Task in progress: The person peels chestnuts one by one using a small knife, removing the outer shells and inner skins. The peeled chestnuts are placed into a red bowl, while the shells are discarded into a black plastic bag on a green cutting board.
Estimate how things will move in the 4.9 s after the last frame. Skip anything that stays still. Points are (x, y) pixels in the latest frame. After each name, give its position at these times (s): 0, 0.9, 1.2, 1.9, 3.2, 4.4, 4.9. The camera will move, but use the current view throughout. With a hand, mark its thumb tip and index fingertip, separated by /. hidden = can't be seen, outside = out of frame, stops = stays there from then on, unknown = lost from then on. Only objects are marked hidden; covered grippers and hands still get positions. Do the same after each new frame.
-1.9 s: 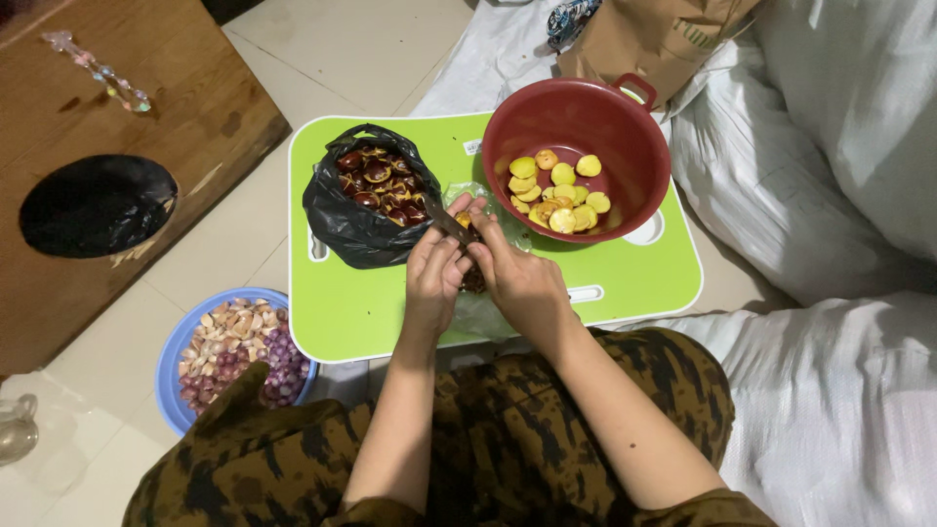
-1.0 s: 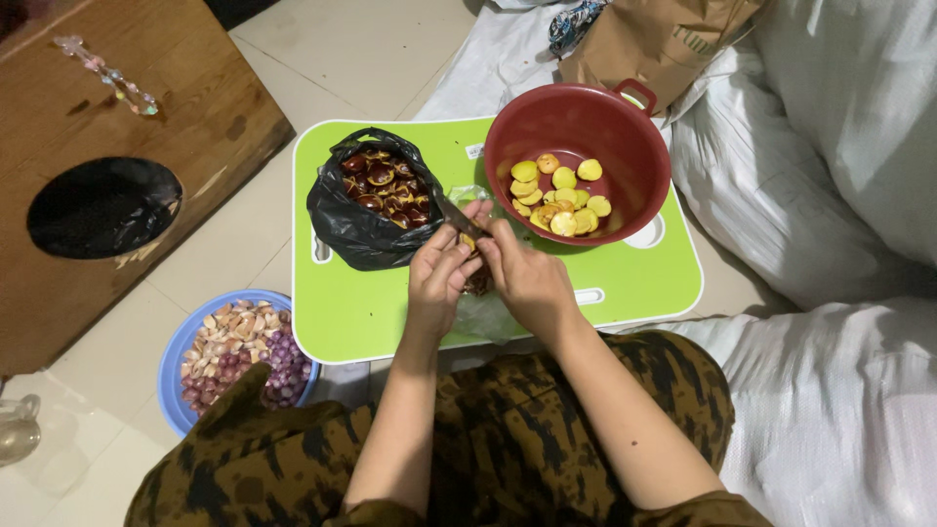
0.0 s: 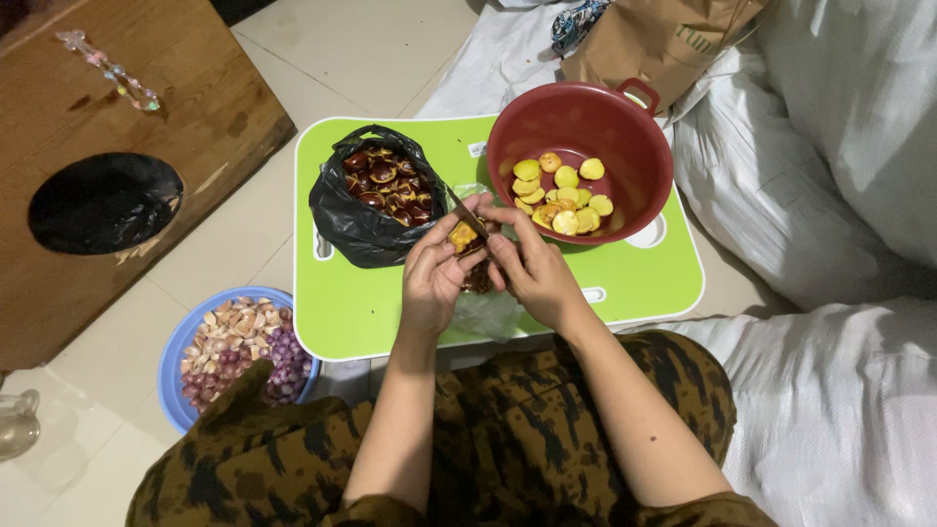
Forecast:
left hand: (448, 246)/(472, 200) (463, 237)/(467, 198) (466, 239)/(461, 203) (462, 240)/(452, 208) (471, 240)/(463, 211) stops

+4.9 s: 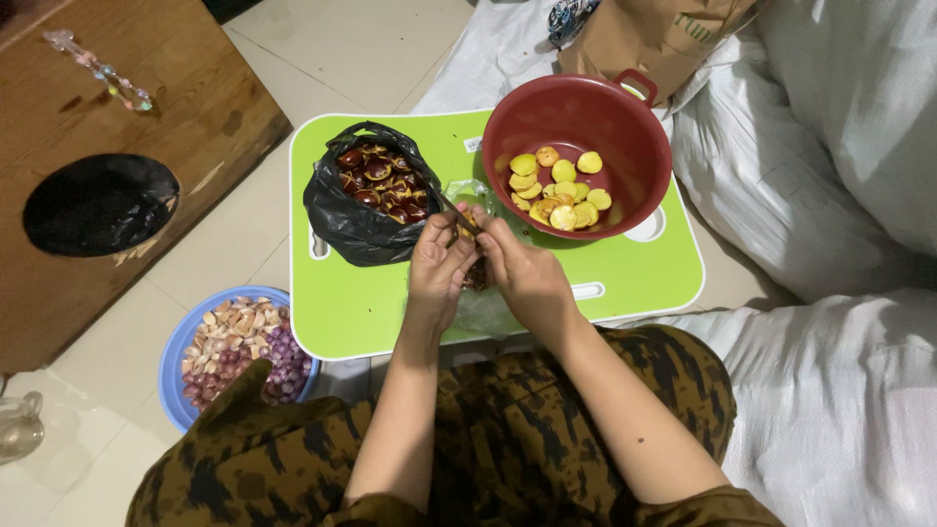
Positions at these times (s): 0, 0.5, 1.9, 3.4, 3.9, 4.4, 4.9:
small kitchen knife: (466, 224) (479, 226) (489, 211) (497, 213) (487, 212) (478, 222) (470, 229)
right hand: (483, 242)/(477, 215) (498, 240)/(489, 206) (505, 231)/(494, 200) (511, 219)/(487, 224) (503, 230)/(491, 202) (494, 239)/(491, 203) (487, 245)/(493, 205)

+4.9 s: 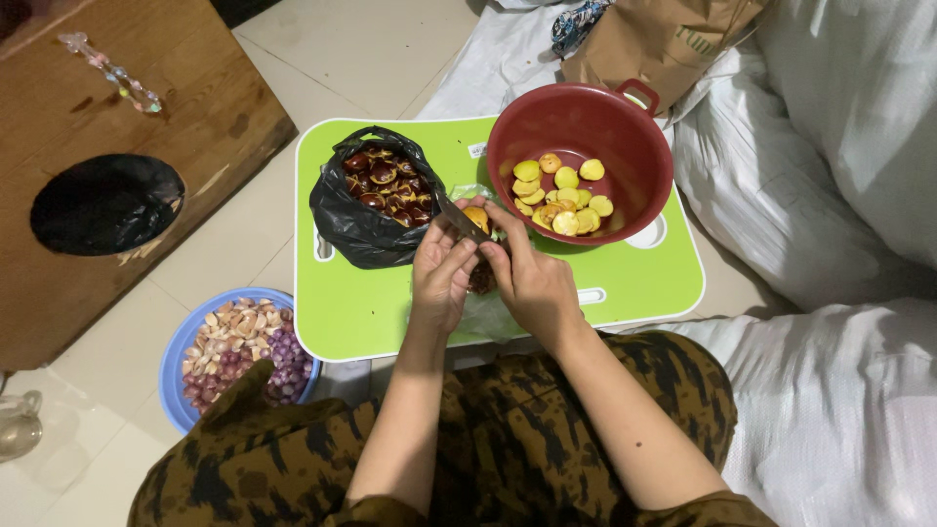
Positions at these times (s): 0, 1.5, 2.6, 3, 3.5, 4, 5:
small kitchen knife: (471, 230) (500, 217) (479, 229) (471, 231) (482, 219) (483, 223) (465, 239)
partly peeled chestnut: (473, 221) (479, 230) (477, 222) (474, 225) (474, 241) (477, 245) (470, 228)
left hand: (471, 243)/(463, 203) (469, 243)/(476, 208) (465, 237)/(472, 202) (472, 244)/(474, 202) (488, 250)/(488, 206) (486, 254)/(487, 207) (471, 248)/(468, 204)
right hand: (488, 246)/(494, 206) (515, 223)/(503, 222) (497, 244)/(500, 210) (488, 246)/(497, 213) (496, 235)/(505, 215) (497, 239)/(507, 217) (483, 254)/(493, 214)

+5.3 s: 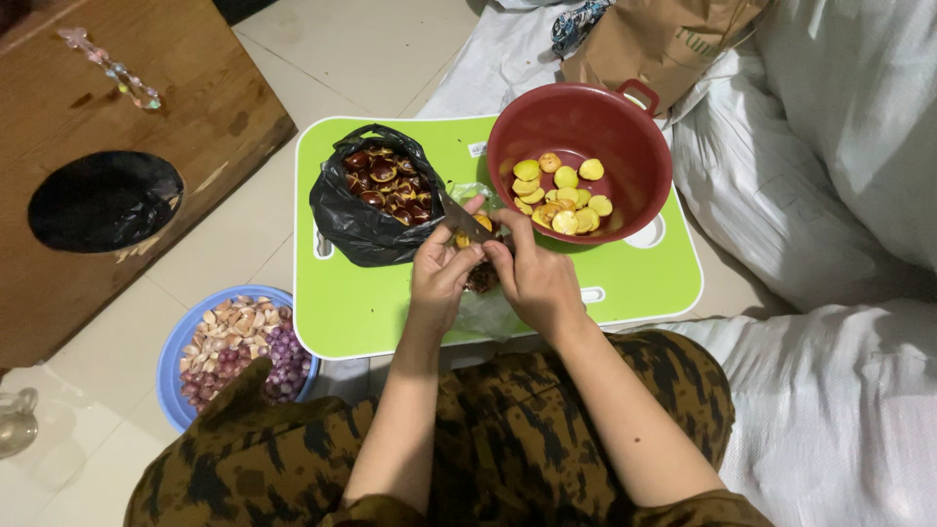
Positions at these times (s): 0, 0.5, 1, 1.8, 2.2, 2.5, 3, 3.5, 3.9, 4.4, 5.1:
small kitchen knife: (471, 228) (478, 223) (496, 217) (490, 218) (503, 220) (473, 231) (477, 227) (472, 237) (483, 224) (486, 216) (469, 231)
right hand: (492, 243)/(502, 212) (497, 238)/(506, 222) (513, 232)/(512, 227) (508, 233)/(509, 221) (516, 225)/(508, 227) (496, 248)/(502, 215) (498, 240)/(499, 206) (495, 249)/(497, 211) (501, 239)/(496, 215) (505, 232)/(494, 219) (488, 246)/(497, 215)

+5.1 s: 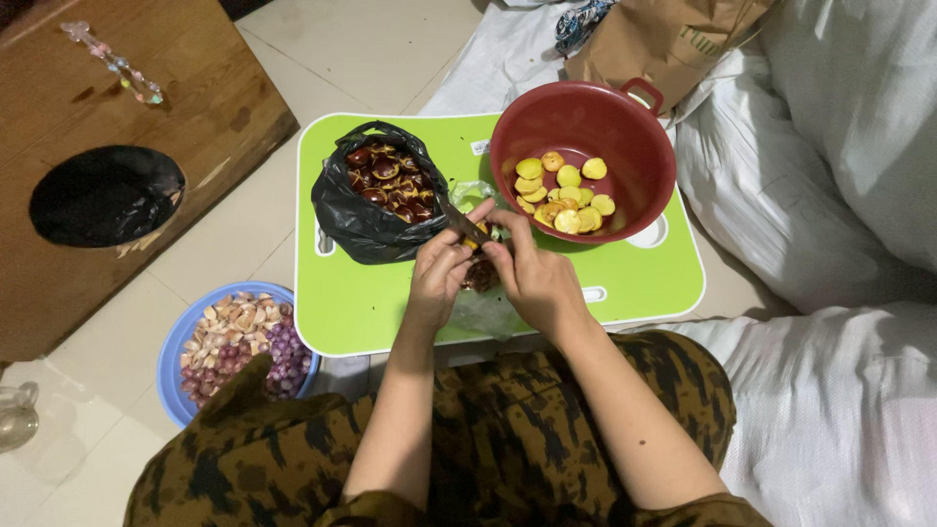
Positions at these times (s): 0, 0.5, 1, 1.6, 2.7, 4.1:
left hand: (464, 247)/(486, 208) (471, 249)/(496, 217) (474, 251)/(501, 221) (469, 255)/(491, 215) (465, 236)/(491, 203) (460, 245)/(495, 208)

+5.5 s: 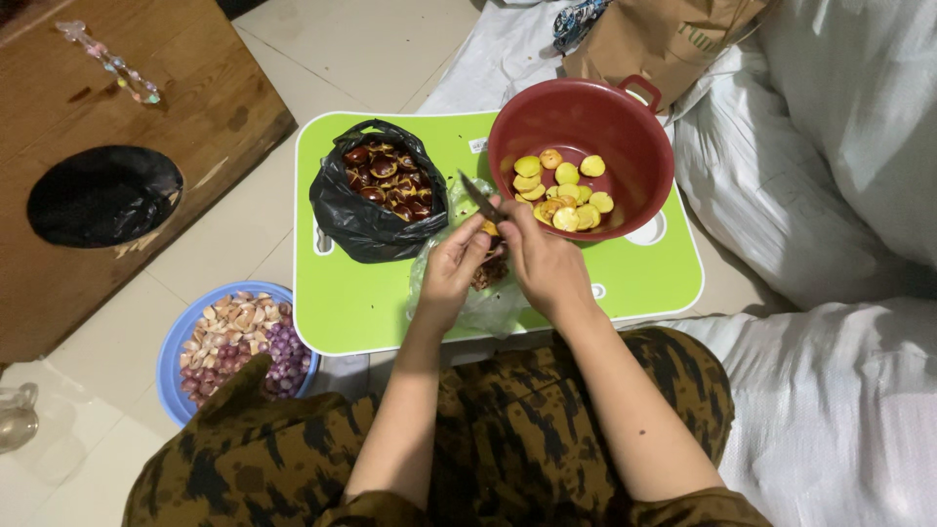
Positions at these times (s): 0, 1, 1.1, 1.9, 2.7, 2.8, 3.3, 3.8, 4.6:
small kitchen knife: (490, 212) (484, 223) (483, 221) (481, 226) (484, 218) (488, 213) (481, 226) (473, 225) (486, 221)
left hand: (484, 237)/(492, 206) (464, 227)/(474, 207) (465, 225)/(476, 216) (462, 226)/(474, 200) (479, 236)/(478, 197) (480, 233)/(477, 194) (466, 226)/(477, 203) (471, 230)/(481, 203) (474, 234)/(482, 200)
right hand: (506, 226)/(505, 207) (505, 236)/(508, 215) (504, 236)/(507, 216) (499, 238)/(501, 205) (501, 232)/(501, 210) (507, 228)/(500, 213) (501, 239)/(502, 206) (492, 243)/(498, 208) (504, 237)/(505, 210)

